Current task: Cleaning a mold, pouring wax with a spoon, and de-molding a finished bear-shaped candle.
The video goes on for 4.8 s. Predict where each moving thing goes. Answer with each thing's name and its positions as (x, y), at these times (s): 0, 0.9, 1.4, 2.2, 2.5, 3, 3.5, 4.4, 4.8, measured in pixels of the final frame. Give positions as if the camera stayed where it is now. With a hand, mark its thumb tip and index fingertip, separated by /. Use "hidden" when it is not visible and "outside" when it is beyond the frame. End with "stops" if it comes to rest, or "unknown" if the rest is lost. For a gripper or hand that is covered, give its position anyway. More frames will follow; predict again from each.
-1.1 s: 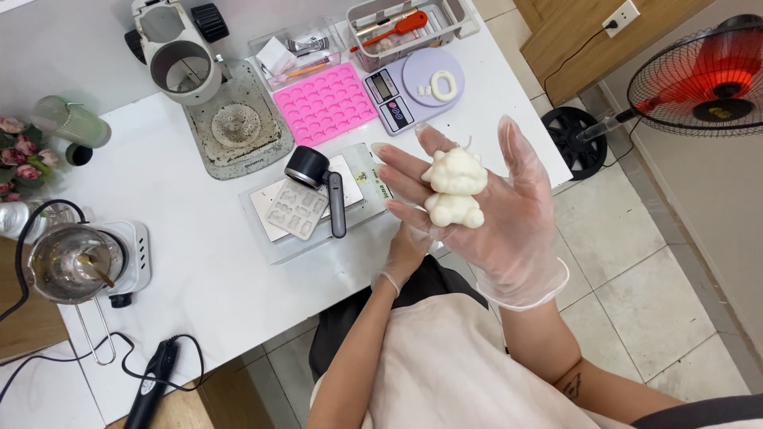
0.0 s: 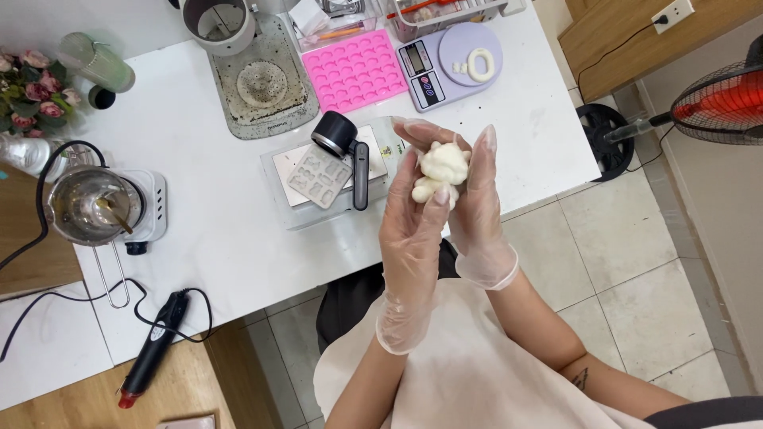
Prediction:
white bear-shaped candle: (440, 174) (341, 204) (344, 226) (361, 149) (370, 144) (388, 152) (430, 188) (442, 201) (434, 200)
translucent silicone bear mold: hidden (423, 213) (424, 208) (425, 126) (423, 129) (420, 129) stops
left hand: (429, 196)/(400, 151) (290, 205)/(322, 176) (311, 226)/(327, 205) (301, 170)/(322, 121) (301, 162)/(328, 113) (327, 158)/(357, 120) (442, 212)/(413, 146) (452, 220)/(426, 162) (445, 219)/(419, 163)
right hand: (494, 134)/(410, 132) (424, 240)/(439, 190) (421, 232)/(434, 191) (438, 146)/(425, 103) (433, 152)/(422, 109) (419, 113)/(425, 88) (449, 143)/(450, 141) (454, 168)/(450, 156) (449, 162)/(443, 151)

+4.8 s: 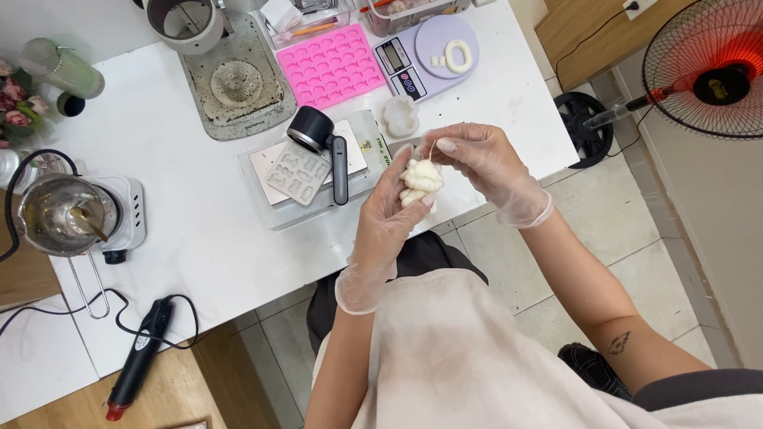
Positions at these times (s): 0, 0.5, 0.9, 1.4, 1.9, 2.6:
white bear-shaped candle: (421, 184) (417, 184) (415, 188) (415, 189) (414, 190) (447, 165)
left hand: (432, 201)/(404, 149) (430, 202)/(400, 152) (428, 205)/(400, 159) (427, 206)/(400, 159) (424, 204)/(397, 160) (396, 151)/(419, 140)
right hand: (433, 146)/(427, 136) (429, 144)/(424, 138) (421, 161)/(425, 154) (424, 146)/(427, 153) (446, 116)/(429, 123) (424, 191)/(453, 134)

